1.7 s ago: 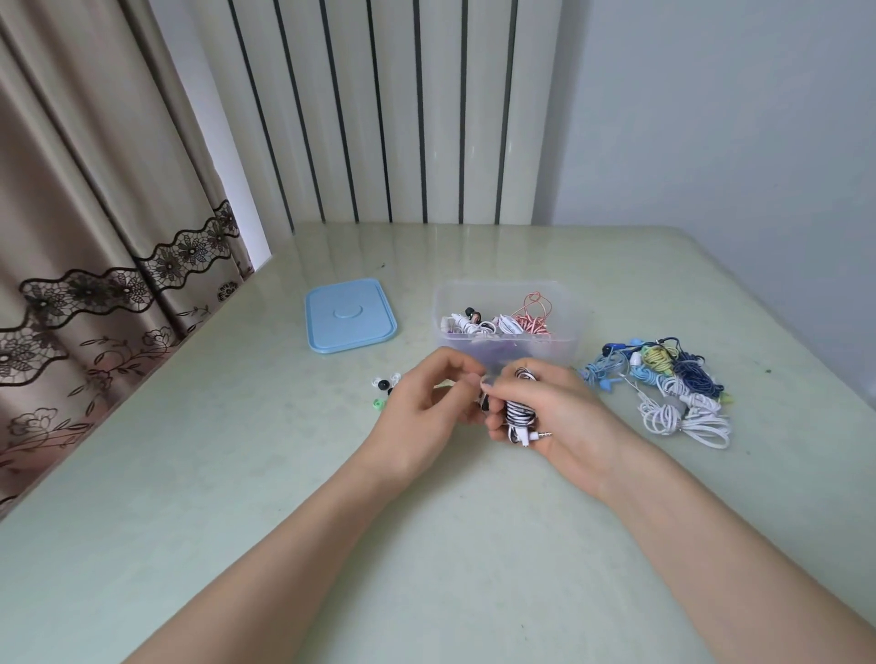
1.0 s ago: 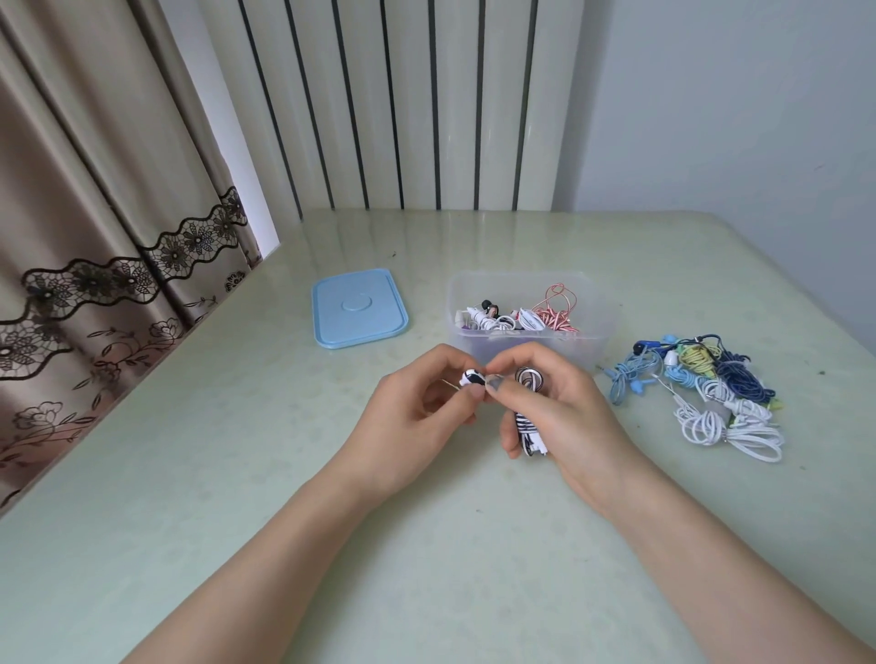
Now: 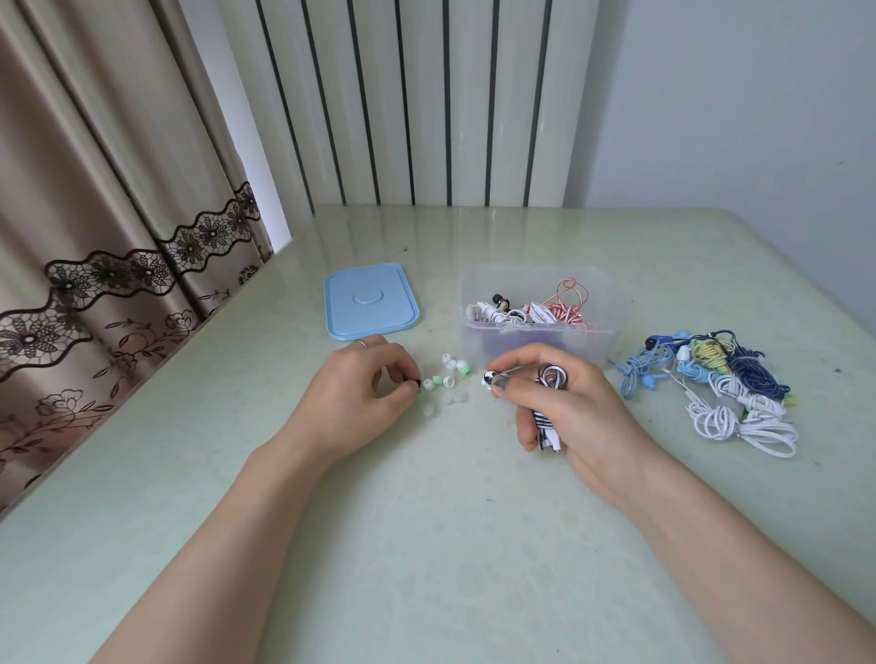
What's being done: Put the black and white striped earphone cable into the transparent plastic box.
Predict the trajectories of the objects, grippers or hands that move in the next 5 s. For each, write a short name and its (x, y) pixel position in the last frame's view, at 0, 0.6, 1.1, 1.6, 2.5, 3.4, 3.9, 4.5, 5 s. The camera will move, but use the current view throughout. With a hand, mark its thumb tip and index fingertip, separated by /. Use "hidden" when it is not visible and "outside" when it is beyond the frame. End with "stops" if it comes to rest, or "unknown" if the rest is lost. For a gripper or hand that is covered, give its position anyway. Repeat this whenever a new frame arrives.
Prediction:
white silicone ear tip: hidden hidden hidden (450, 378) (479, 371) (482, 370) (485, 373) (488, 376) (489, 380)
left hand: (408, 384)/(419, 384) (405, 381)/(420, 380) (411, 370)/(424, 365) (449, 378)/(454, 378) (471, 371)/(477, 375) (477, 375)/(481, 375) (484, 372)/(485, 375) (485, 372)/(487, 372) (478, 380)/(478, 383)

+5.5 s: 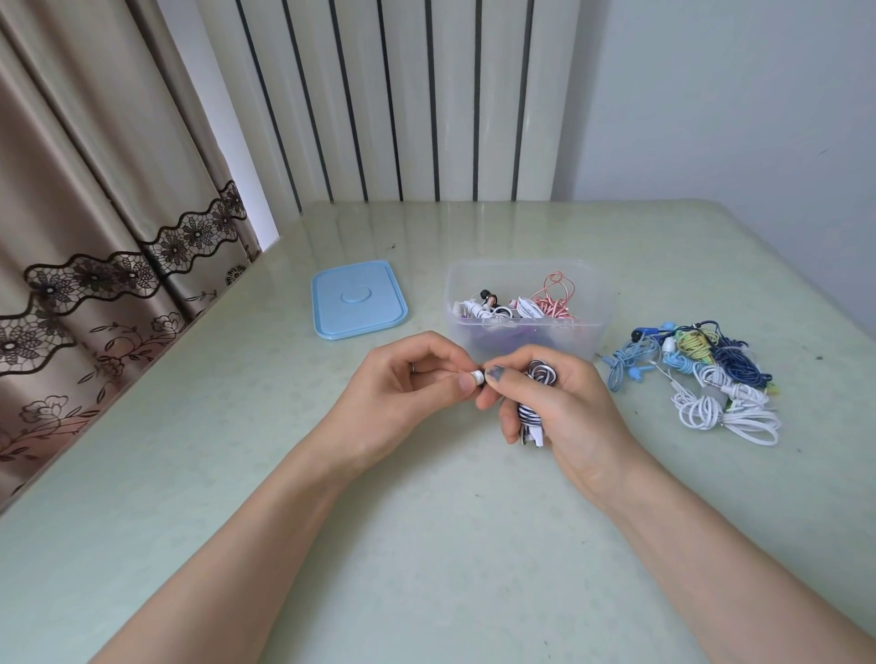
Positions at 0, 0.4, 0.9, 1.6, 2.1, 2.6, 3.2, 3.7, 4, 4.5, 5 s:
white silicone ear tip: (476, 376) (479, 364) (478, 362) (483, 355) (486, 351) (488, 348) (498, 349) (509, 341) stops
left hand: (466, 382)/(466, 377) (472, 365)/(468, 372) (479, 369)/(470, 377) (477, 355)/(465, 375) (454, 367)/(468, 358) (470, 371)/(477, 362) (407, 378)/(425, 368) (437, 370)/(448, 362) (441, 365)/(436, 366) (436, 365)/(445, 352) (439, 368)/(442, 361)
right hand: (492, 370)/(487, 383) (489, 367)/(480, 380) (489, 369)/(479, 376) (483, 366)/(477, 377) (494, 359)/(481, 358) (475, 375)/(471, 364) (488, 365)/(475, 357) (491, 370)/(498, 357) (494, 363)/(500, 356) stops

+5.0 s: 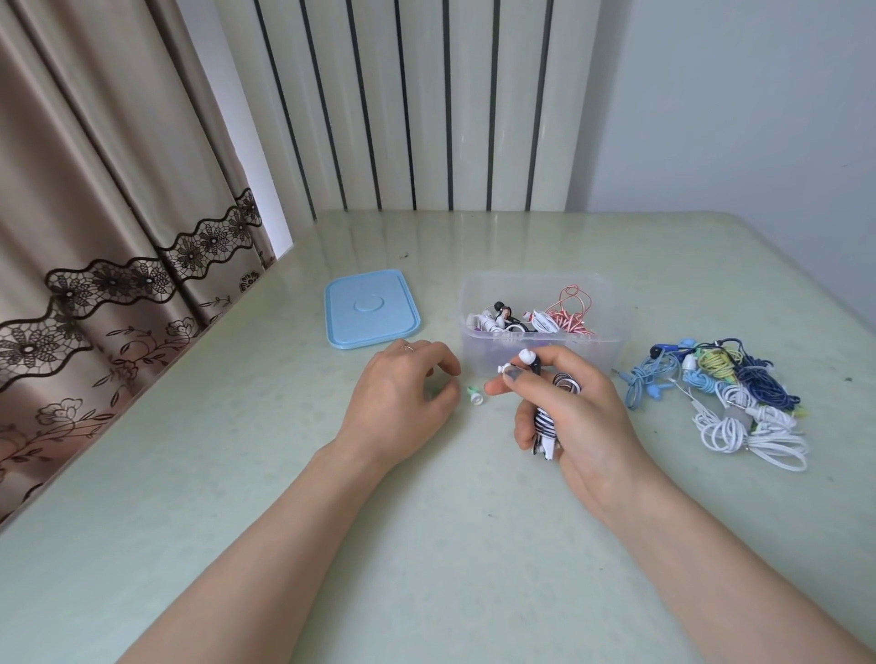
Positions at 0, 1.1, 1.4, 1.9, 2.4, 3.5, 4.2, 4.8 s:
white silicone ear tip: (527, 356) (510, 369) (512, 368) (509, 371) (520, 365) (521, 366) (529, 358) (524, 354)
left hand: (451, 380)/(455, 373) (478, 397)/(477, 387) (476, 395)/(476, 385) (480, 390)/(474, 380) (487, 391)/(480, 384) (488, 383)/(484, 391) (483, 379)/(481, 374) (479, 378)/(483, 384)
right hand: (509, 372)/(513, 376) (499, 385)/(498, 381) (501, 385)/(501, 380) (499, 390)/(498, 387) (503, 388)/(506, 394) (502, 387)/(494, 398) (496, 383)/(490, 393) (497, 384)/(489, 393)

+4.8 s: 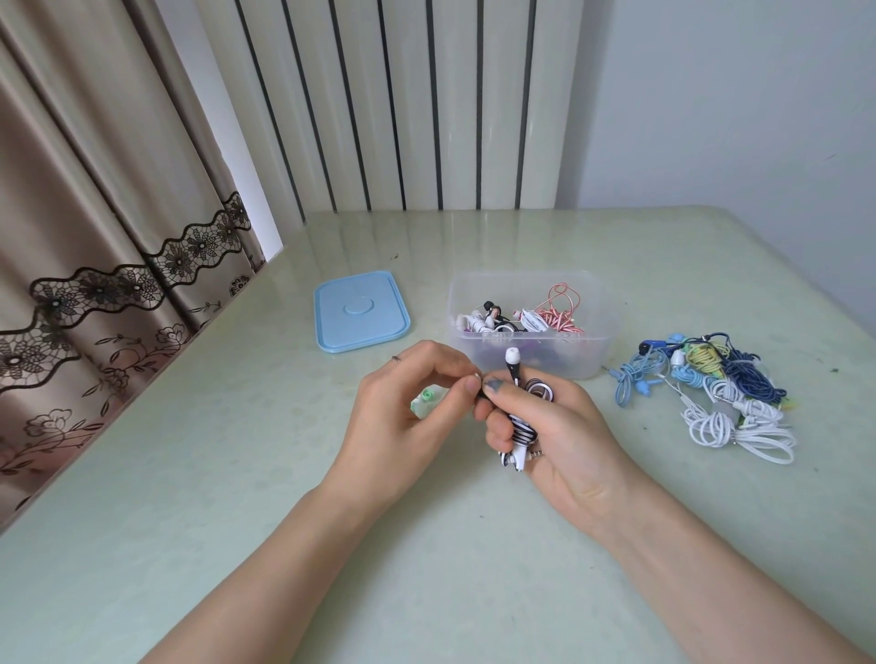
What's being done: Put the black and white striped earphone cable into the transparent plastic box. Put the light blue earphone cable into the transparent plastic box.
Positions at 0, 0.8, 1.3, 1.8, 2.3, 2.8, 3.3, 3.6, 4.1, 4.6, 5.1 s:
black and white striped earphones: (523, 430) (526, 430) (526, 431) (528, 427) (526, 427) (509, 422) (511, 270) (525, 322) (536, 319) stops
light blue earphones: (634, 374) (634, 374) (634, 374) (634, 374) (634, 374) (634, 374) (634, 374) (634, 374) (647, 383) (614, 419) (535, 403)
white silicone ear tip: (512, 355) (515, 354) (516, 355) (519, 354) (516, 352) (476, 366) hidden hidden hidden hidden hidden
left hand: (468, 379)/(471, 385) (468, 370)/(468, 393) (475, 385)/(463, 397) (475, 381)/(469, 379) (473, 380)/(467, 388) (457, 390)/(460, 395) (490, 277)/(501, 259) (486, 307)/(504, 307) (505, 284)/(514, 282) (517, 426)/(538, 373) (469, 387)/(479, 381)
right hand: (486, 385)/(478, 394) (485, 384)/(473, 391) (487, 385)/(479, 394) (487, 382)/(484, 392) (488, 381)/(479, 392) (488, 369)/(475, 397) (520, 224)/(503, 265) (530, 255)/(524, 288) (646, 379)/(619, 376) (560, 365)/(564, 398) (523, 359)/(543, 396)

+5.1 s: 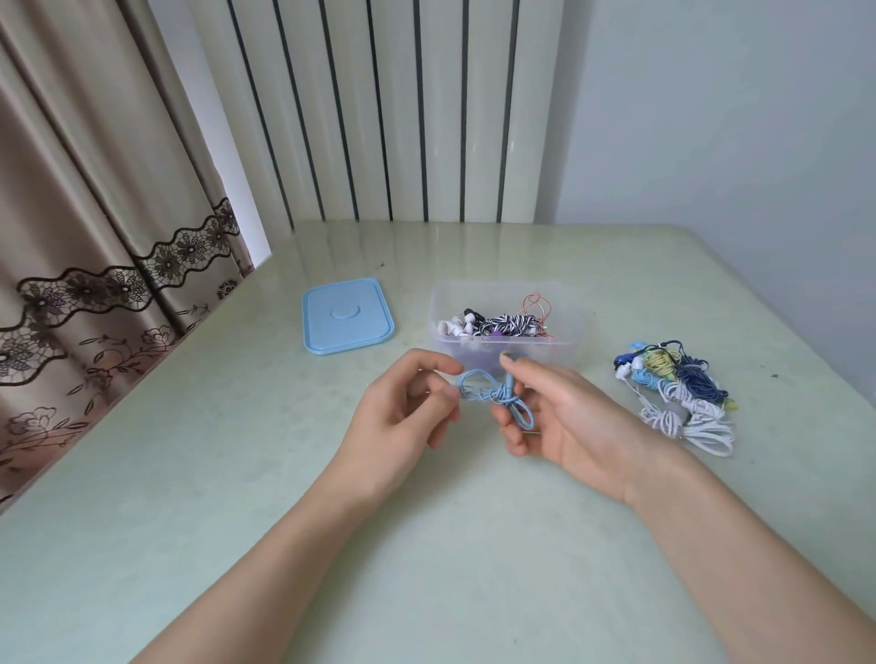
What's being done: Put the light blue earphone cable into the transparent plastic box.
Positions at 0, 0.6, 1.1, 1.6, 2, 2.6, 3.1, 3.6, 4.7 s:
light blue earphones: (501, 394) (448, 423) (480, 435) (492, 439) (492, 441) (491, 431) (494, 421) (495, 421) (501, 438)
left hand: (447, 386)/(456, 380) (447, 379)/(464, 387) (438, 402)/(445, 392) (404, 384)/(427, 372) (379, 406)/(400, 396) (419, 402)/(424, 404) (443, 404)/(440, 403) (446, 410)/(440, 403) (458, 418)/(463, 404)
right hand: (496, 360)/(513, 393) (456, 379)/(457, 363) (475, 407)/(453, 394) (468, 395)/(448, 388) (473, 399)/(458, 394) (462, 398)/(449, 401) (466, 389)/(457, 388) (465, 393)/(457, 390) (471, 401)/(473, 408)

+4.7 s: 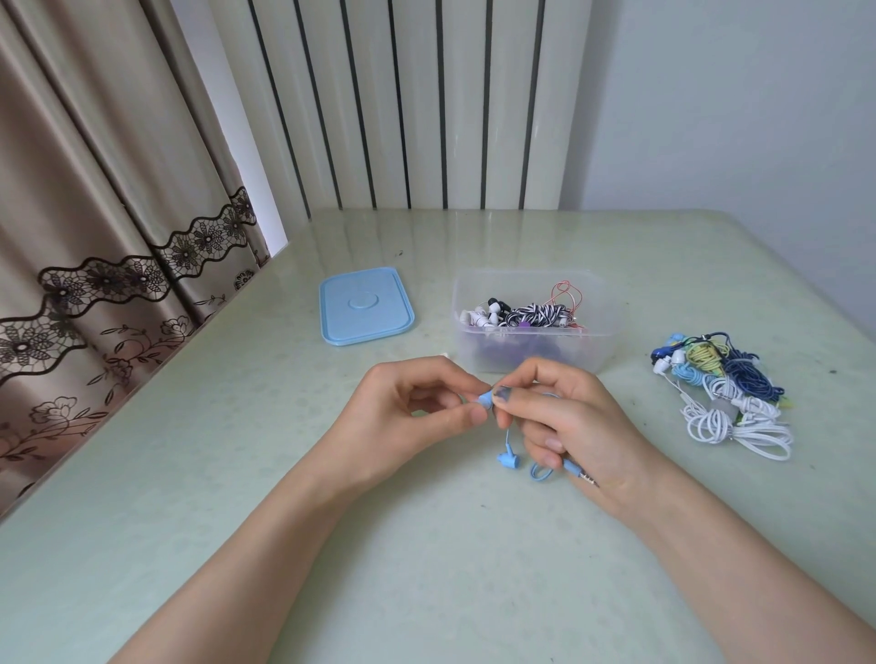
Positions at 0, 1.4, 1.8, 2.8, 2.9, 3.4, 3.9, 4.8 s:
translucent silicone ear tip: (482, 401) (484, 400) (483, 399) (483, 401) (484, 401) (494, 386) (488, 389) (516, 358)
left hand: (485, 414)/(490, 400) (480, 409)/(482, 401) (480, 408)/(479, 402) (483, 410)/(482, 401) (480, 407)/(484, 401) (485, 390)/(486, 391) (490, 393)/(473, 395) (508, 448)/(497, 411)
right hand: (498, 396)/(501, 404) (498, 398)/(500, 404) (494, 399)/(499, 405) (498, 400)/(501, 410) (498, 399)/(501, 410) (500, 385)/(505, 403) (500, 390)/(501, 400) (525, 363)/(523, 370)

